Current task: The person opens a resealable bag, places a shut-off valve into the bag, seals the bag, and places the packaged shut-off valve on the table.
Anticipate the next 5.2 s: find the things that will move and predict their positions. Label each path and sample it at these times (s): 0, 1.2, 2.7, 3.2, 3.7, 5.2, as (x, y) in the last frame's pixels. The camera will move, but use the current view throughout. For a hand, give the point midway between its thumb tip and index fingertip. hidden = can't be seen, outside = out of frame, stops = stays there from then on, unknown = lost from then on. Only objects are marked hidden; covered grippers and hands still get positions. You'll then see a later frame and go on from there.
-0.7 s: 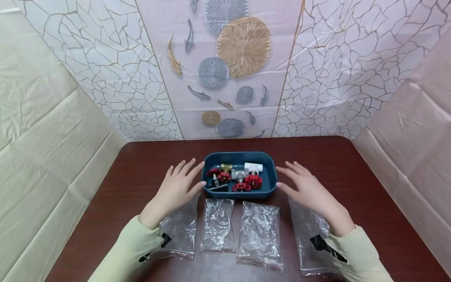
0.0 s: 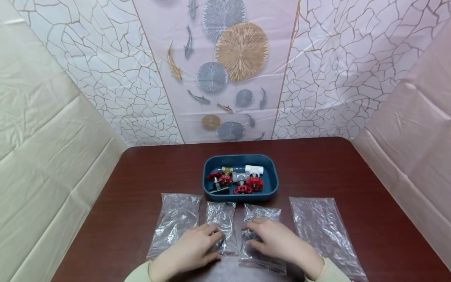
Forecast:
small clear resealable bag: (221, 226) (231, 218) (232, 202) (230, 204) (224, 201) (217, 199)
left hand: (227, 244) (233, 221) (237, 192) (237, 193) (234, 188) (219, 184)
right hand: (248, 235) (236, 224) (239, 200) (238, 202) (233, 205) (246, 190)

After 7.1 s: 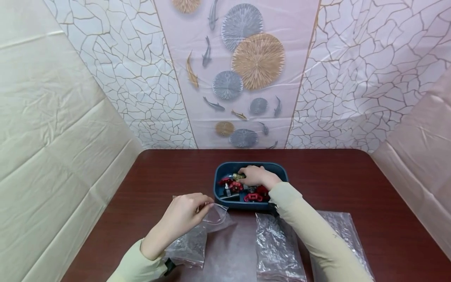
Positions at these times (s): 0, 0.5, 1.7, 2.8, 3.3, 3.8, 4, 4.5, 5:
small clear resealable bag: (217, 219) (218, 221) (217, 224) (217, 229) (216, 230) (218, 230) (218, 229) (221, 227) (234, 220)
brass valve with red handwheel: (237, 180) (239, 181) (238, 182) (240, 183) (240, 187) (244, 188) (245, 181) (254, 174) (256, 196)
left hand: (218, 204) (221, 207) (218, 210) (217, 213) (217, 215) (220, 214) (221, 212) (225, 210) (238, 203)
right hand: (242, 176) (241, 177) (241, 179) (243, 181) (243, 185) (246, 185) (249, 179) (259, 174) (260, 195)

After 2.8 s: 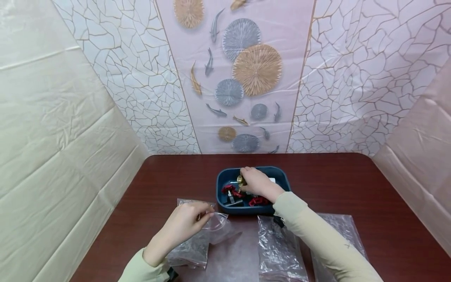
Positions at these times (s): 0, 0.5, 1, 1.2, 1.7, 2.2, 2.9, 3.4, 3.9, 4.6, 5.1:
small clear resealable bag: (219, 228) (218, 229) (220, 229) (220, 228) (223, 226) (235, 219) (236, 222) (237, 228) (236, 236) stops
brass valve with red handwheel: (241, 184) (241, 189) (245, 188) (246, 181) (253, 175) (254, 193) (248, 213) (242, 223) (239, 231) stops
left hand: (219, 213) (219, 214) (222, 213) (222, 212) (226, 210) (239, 203) (242, 204) (246, 210) (244, 218) (243, 219) (235, 230)
right hand: (245, 184) (245, 188) (247, 187) (250, 181) (259, 176) (259, 195) (252, 215) (244, 220) (241, 230) (242, 231) (246, 229)

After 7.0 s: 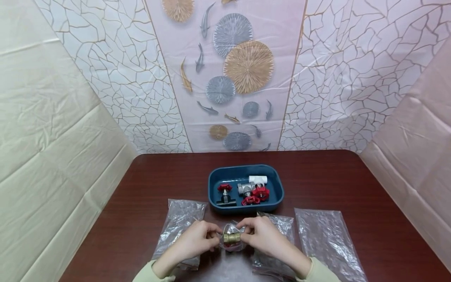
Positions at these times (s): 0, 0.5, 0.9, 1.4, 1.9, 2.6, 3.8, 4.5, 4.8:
small clear resealable bag: (233, 237) (231, 237) (231, 235) (228, 229) (228, 228) (228, 227) (226, 224) (227, 228) (227, 228)
brass valve with red handwheel: (232, 238) (232, 238) (232, 236) (229, 235) (229, 234) (229, 233) (226, 229) stops
left hand: (226, 236) (224, 234) (223, 232) (219, 223) (218, 219) (216, 220) (217, 216) (214, 219) (213, 218)
right hand: (243, 231) (243, 229) (243, 226) (243, 219) (241, 217) (239, 215) (235, 209) (242, 214) (243, 215)

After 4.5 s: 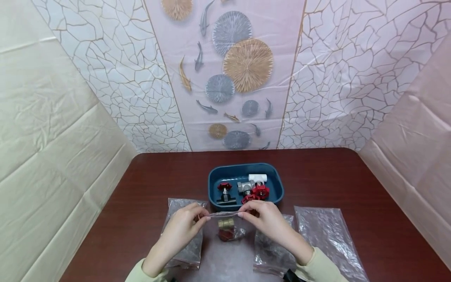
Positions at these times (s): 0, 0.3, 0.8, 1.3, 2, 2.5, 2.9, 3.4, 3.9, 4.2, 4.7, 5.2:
small clear resealable bag: (228, 226) (228, 227) (227, 227) (233, 229) (234, 230) (236, 233) (235, 232) (234, 232) (229, 231) stops
left hand: (214, 217) (213, 217) (214, 218) (237, 217) (239, 218) (239, 220) (237, 220) (233, 222) (224, 222) (220, 222) (216, 223) (214, 225)
right hand: (242, 213) (243, 214) (242, 215) (240, 216) (241, 217) (242, 220) (243, 221) (243, 222) stops

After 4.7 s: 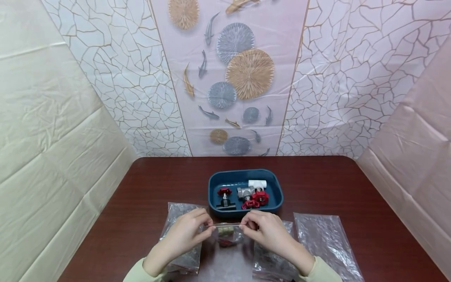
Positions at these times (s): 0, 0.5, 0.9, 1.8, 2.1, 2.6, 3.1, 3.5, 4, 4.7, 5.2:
medium clear resealable bag: (180, 236) (180, 236) (180, 236) (180, 236) (180, 236) (180, 236) (180, 236) (180, 236) (184, 236) (189, 220) (196, 211)
left hand: (217, 227) (215, 229) (222, 231) (227, 228) (228, 225) (199, 223) (178, 245) (181, 262) (181, 261) (189, 213) (199, 202)
right hand: (246, 226) (247, 226) (246, 231) (234, 238) (234, 236) (228, 214) (196, 238) (197, 264) (193, 268) (201, 214) (200, 219)

